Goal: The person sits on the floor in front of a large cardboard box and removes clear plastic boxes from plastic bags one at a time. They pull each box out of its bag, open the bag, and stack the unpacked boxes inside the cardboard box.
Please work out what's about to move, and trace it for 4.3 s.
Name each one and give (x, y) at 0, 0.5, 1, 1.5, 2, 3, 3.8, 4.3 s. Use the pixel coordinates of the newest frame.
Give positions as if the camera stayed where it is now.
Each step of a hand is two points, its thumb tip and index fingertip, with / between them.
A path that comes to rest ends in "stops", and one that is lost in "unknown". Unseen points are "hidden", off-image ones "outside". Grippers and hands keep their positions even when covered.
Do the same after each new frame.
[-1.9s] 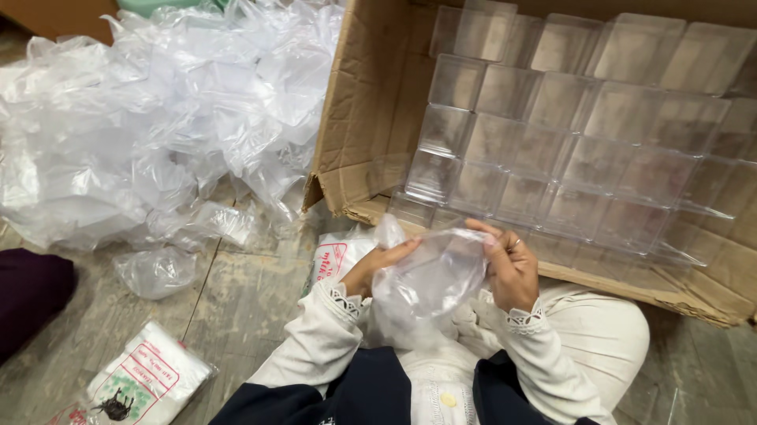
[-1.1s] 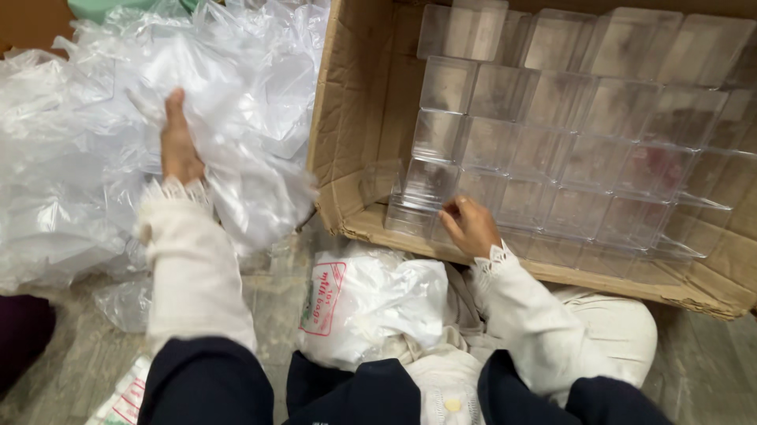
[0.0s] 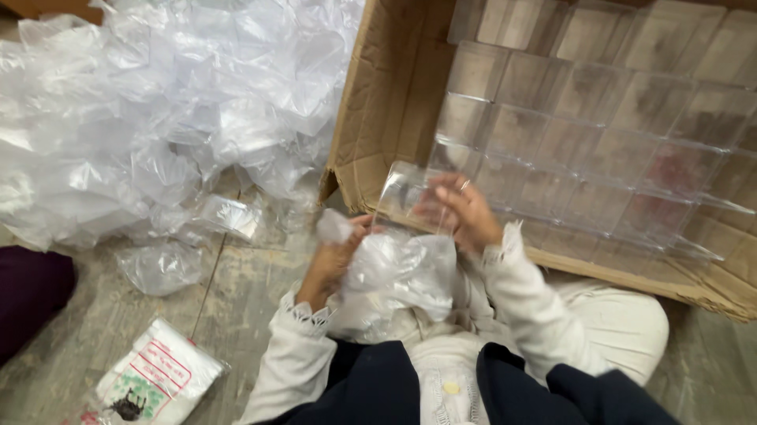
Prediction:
bunch of clear plastic bags: (384, 277) (339, 295) (333, 277) (432, 315) (459, 332) (460, 337) (459, 333) (448, 334)
clear plastic box: (414, 197) (354, 263) (338, 232) (455, 284) (486, 311) (485, 303) (484, 310) (484, 319)
clear plastic lid: hidden hidden (397, 175) (491, 267) (496, 292) (499, 297) (495, 302) (488, 309)
left hand: (361, 229)/(371, 220) (300, 267)/(340, 242) (296, 233)/(328, 213) (419, 269)/(434, 231) (471, 312)/(468, 247) (480, 284)/(475, 255) (494, 338)/(484, 273) (457, 319)/(466, 270)
right hand: (441, 194)/(435, 182) (393, 163)/(397, 150) (411, 175)/(411, 157) (488, 323)/(501, 252) (495, 330)/(508, 274) (489, 328)/(511, 260) (477, 354)/(508, 291) (490, 322)/(499, 263)

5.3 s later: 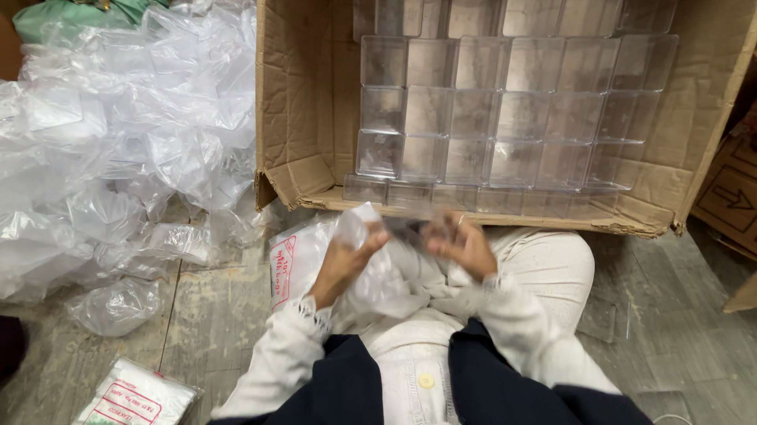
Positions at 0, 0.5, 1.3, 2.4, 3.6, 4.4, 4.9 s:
bunch of clear plastic bags: (376, 277) (387, 242) (407, 259) (398, 236) (534, 391) (216, 150) (219, 124)
clear plastic box: (428, 234) (448, 190) (460, 191) (437, 180) (530, 326) (135, 49) hidden
clear plastic lid: (433, 234) (448, 185) hidden hidden hidden hidden hidden
clear plastic bag: hidden hidden (438, 252) (422, 201) (528, 338) (137, 56) hidden
left hand: (382, 239)/(379, 229) (381, 186)/(391, 182) (438, 245)/(440, 224) (408, 157)/(410, 159) (497, 282)/(494, 295) (127, 45)/(155, 52) (166, 46)/(162, 48)
right hand: (437, 238)/(440, 205) (451, 187)/(472, 165) (460, 232)/(454, 235) (476, 165)/(478, 163) (569, 240)/(558, 252) (476, 227)/(479, 233) (533, 146)/(538, 151)

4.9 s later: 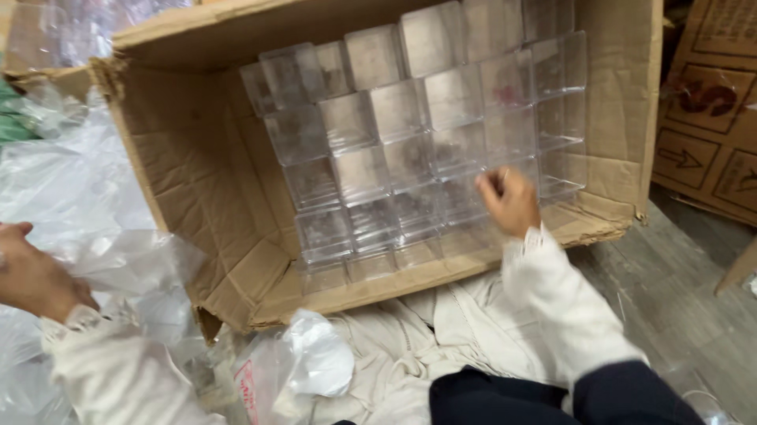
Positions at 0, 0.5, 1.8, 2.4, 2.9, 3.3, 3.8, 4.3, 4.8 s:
bunch of clear plastic bags: (130, 266) (367, 102) (355, 273) (397, 362) (425, 395) (423, 393) (433, 379) (426, 390) (422, 400)
clear plastic box: hidden hidden (496, 221) (494, 263) (430, 344) (403, 334) (428, 337) (431, 337) (424, 351)
clear plastic lid: hidden hidden hidden hidden (448, 340) (450, 318) (479, 322) (458, 332) (449, 347)
left hand: (29, 209)/(25, 213) (399, 70)/(382, 73) (381, 260)/(363, 261) (410, 356)/(381, 295) (419, 373)/(399, 294) (364, 337)/(402, 300) (422, 365)/(404, 287) (439, 373)/(412, 291) (430, 384)/(406, 310)
right hand: (479, 179)/(486, 181) (555, 11)/outside (480, 242)/(521, 190) (492, 296)/(515, 218) (459, 384)/(448, 307) (482, 334)/(470, 307) (477, 355)/(470, 290) (463, 383)/(460, 300) (456, 398)/(449, 314)

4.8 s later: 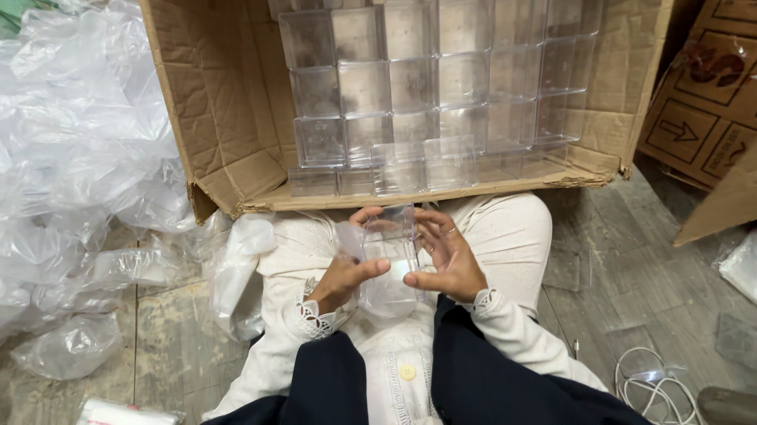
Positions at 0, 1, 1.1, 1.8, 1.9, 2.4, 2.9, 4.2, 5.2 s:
bunch of clear plastic bags: (378, 283) (364, 243) (375, 235) (426, 232) (424, 227) (390, 297) (392, 304) (258, 260) (273, 258)
clear plastic box: (388, 242) (441, 235) (466, 234) (491, 255) (490, 253) (407, 291) (403, 297) hidden hidden
clear plastic lid: (410, 240) (456, 230) (478, 229) (502, 251) (503, 256) (419, 293) (416, 297) hidden hidden
left hand: (387, 266)/(380, 211) (435, 294)/(431, 206) (466, 283)/(464, 197) (490, 288)/(497, 219) (482, 289)/(493, 218) (400, 323)/(398, 253) (403, 334)/(397, 260) (274, 270)/(258, 256) (274, 239)/(281, 228)
right hand: (408, 282)/(416, 214) (435, 259)/(455, 202) (456, 253)/(474, 203) (480, 263)/(502, 224) (476, 279)/(505, 225) (408, 326)/(401, 263) (421, 338)/(404, 277) (344, 125)/(338, 91) (411, 125)/(467, 73)

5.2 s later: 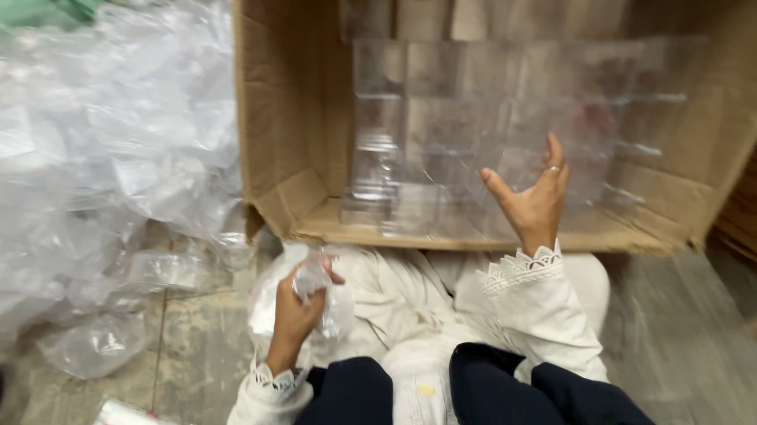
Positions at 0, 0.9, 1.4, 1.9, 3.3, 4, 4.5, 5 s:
bunch of clear plastic bags: (322, 295) (406, 298) (376, 261) (394, 293) (446, 249) (359, 327) (430, 351) (261, 369)
clear plastic box: hidden hidden hidden (479, 235) (468, 202) (370, 307) (384, 322) (204, 329)
clear plastic bag: hidden (417, 281) (402, 267) (412, 283) (466, 219) (371, 312) (393, 327) (207, 333)
left hand: (326, 275)/(332, 263) (378, 256)/(393, 256) (288, 222)/(309, 205) (399, 272)/(396, 254) (434, 186)/(436, 188) (325, 285)/(333, 297) (346, 339)/(353, 334) (197, 331)/(220, 321)
right hand: (482, 175)/(553, 132) (454, 240)/(447, 235) (434, 292)/(426, 291) (425, 252)/(419, 248) (507, 185)/(500, 205) (384, 264)/(374, 272) (348, 270)/(351, 273) (378, 284)/(379, 280)

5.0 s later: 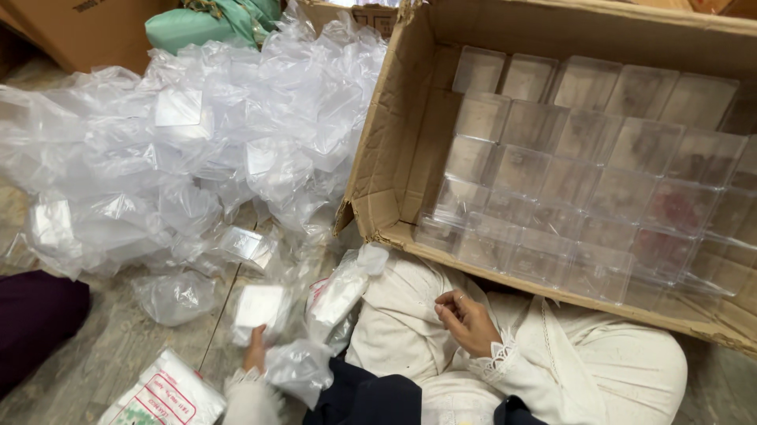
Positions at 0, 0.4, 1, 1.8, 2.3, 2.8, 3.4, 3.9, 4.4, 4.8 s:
bunch of clear plastic bags: (298, 366) (297, 318) (428, 311) (452, 325) (458, 332) (458, 329) (452, 336) (444, 285) (434, 305) (422, 341)
clear plastic box: (260, 311) (268, 246) (275, 249) stops
clear plastic bag: (260, 316) (269, 250) (277, 258) stops
clear plastic box: (487, 242) (487, 242) (487, 242) (487, 242) (487, 242) (487, 242) (487, 242) (487, 242) (460, 260) (434, 308)
clear plastic bag: hidden hidden hidden (471, 331) (473, 332) (470, 332) (465, 333) (460, 258) (450, 272) (430, 317)
left hand: (256, 310)/(273, 309) (280, 240)/(281, 250) (414, 277)/(425, 255) (468, 306)/(468, 305) (467, 311)/(465, 306) (471, 311)/(467, 307) (434, 299)/(448, 295) (442, 225)/(441, 221) (422, 245)/(435, 232) (402, 285)/(398, 281)
right hand: (438, 309)/(437, 305) (428, 315)/(429, 311) (438, 344)/(443, 292) (484, 306)/(478, 307) (492, 310)/(485, 320) (486, 314)/(483, 319) (512, 305)/(506, 309) (512, 241)/(511, 233) (497, 252)/(493, 261) (471, 272)/(462, 281)

